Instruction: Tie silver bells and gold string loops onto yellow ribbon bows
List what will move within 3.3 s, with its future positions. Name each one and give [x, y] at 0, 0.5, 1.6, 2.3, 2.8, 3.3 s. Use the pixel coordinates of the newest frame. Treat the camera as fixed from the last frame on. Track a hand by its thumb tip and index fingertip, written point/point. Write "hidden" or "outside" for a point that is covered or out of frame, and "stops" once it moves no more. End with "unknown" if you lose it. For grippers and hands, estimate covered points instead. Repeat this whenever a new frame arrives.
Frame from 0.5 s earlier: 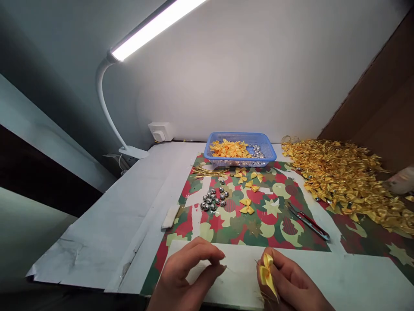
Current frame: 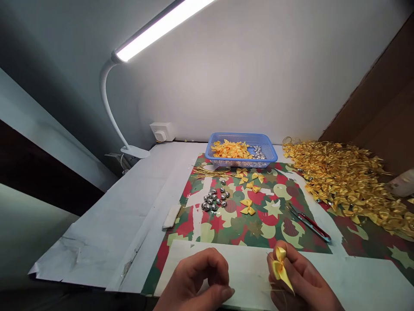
yellow ribbon bow: [281, 267] [259, 261] [205, 226] [238, 246] [233, 237] [231, 240]
gold string: hidden [243, 260] hidden [271, 283] [238, 263] [236, 263]
left hand: [229, 288]/[223, 291] [217, 249]/[221, 251] [202, 236]/[205, 231] [229, 244]/[233, 247] [226, 233]/[233, 244] [211, 209]/[216, 206]
right hand: [282, 257]/[272, 255] [265, 254]/[261, 270] unknown

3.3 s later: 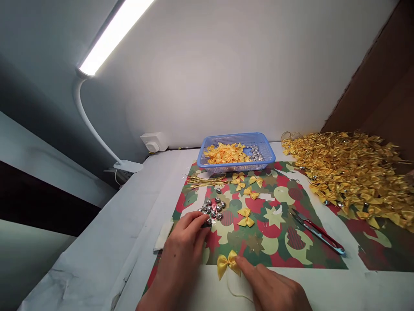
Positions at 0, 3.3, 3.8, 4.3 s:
silver bell: [208, 222] hidden [232, 272] [233, 274]

